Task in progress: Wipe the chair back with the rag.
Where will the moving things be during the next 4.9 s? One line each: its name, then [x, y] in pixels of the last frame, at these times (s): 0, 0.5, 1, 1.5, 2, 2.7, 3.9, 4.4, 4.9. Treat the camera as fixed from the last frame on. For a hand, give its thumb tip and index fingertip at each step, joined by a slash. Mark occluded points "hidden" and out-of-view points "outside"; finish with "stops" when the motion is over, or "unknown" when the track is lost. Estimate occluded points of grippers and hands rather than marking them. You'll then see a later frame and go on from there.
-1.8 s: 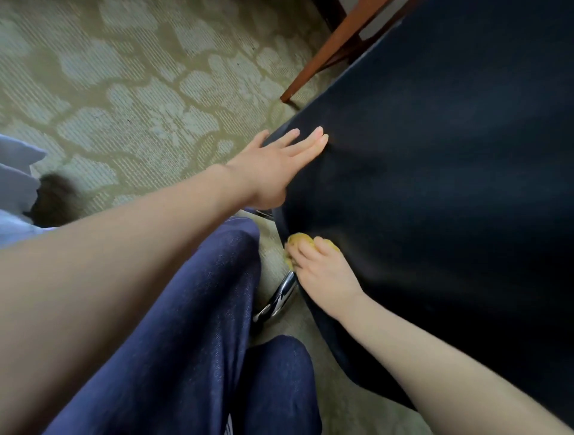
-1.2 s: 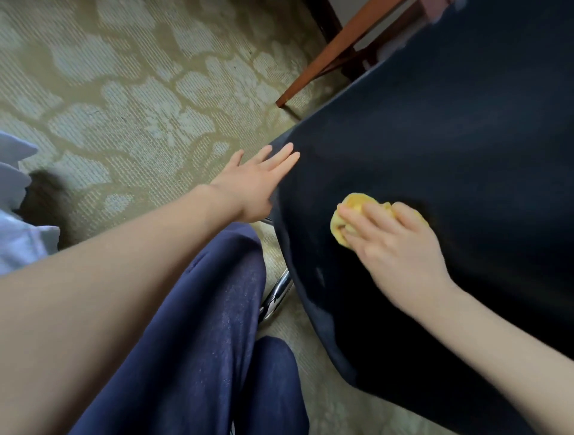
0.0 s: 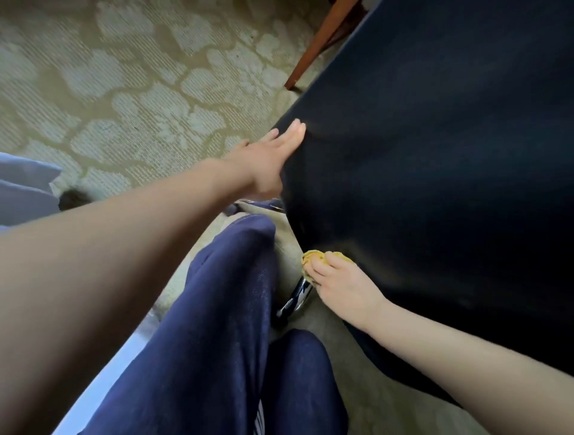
yellow rag: [319, 262] [373, 234] [285, 128] [324, 275] [428, 340] [366, 320] [411, 320] outside hidden
black office chair: [439, 184] [426, 181] [411, 177] [433, 192] [483, 218] [453, 232] [556, 238] outside outside
right hand: [323, 288]/[311, 272] [366, 258]/[339, 225] [276, 150]/[272, 138] [334, 302]/[321, 288] [443, 368]/[426, 350] [371, 361]/[358, 340] [403, 349]/[397, 327] outside unknown

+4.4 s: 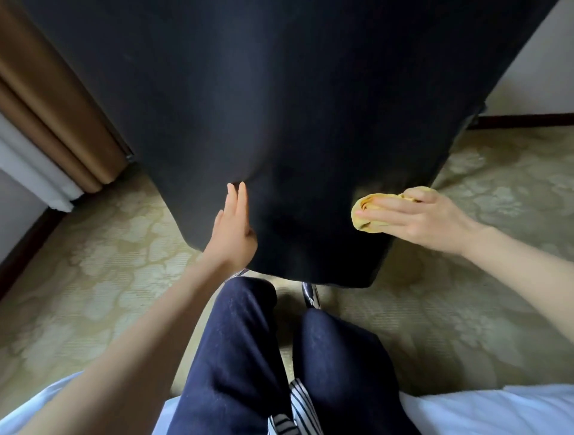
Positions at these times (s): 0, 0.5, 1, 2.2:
yellow rag: [377, 211] outside outside outside
black office chair: [291, 121] [287, 124] [276, 127] [313, 97]
left hand: [241, 231]/[239, 181] [238, 210]/[237, 149] outside outside
right hand: [390, 214]/[372, 219] outside outside outside

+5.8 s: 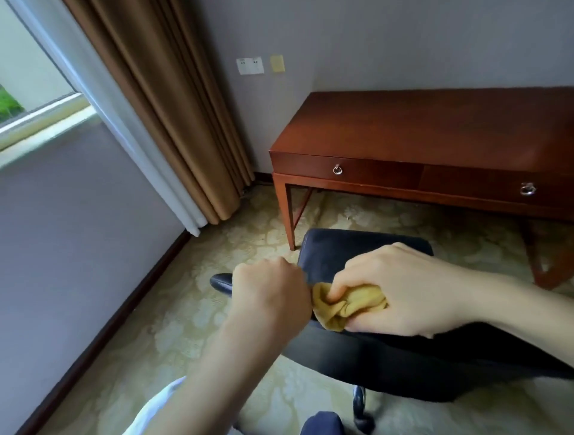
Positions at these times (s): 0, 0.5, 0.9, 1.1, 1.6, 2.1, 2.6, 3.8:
yellow rag: [343, 304] [368, 322] [385, 302] [445, 239] outside outside outside hidden
black office chair: [395, 341] [397, 320] [378, 324] [378, 324] [378, 324] [378, 324] hidden hidden
left hand: [296, 274]/[281, 291] [325, 329]/[305, 296] [354, 304]/[352, 308] [427, 232]/[406, 235] outside outside outside unknown
right hand: [335, 326]/[312, 301] [383, 348]/[336, 321] [408, 311]/[369, 291] [463, 255]/[446, 228] outside outside outside unknown

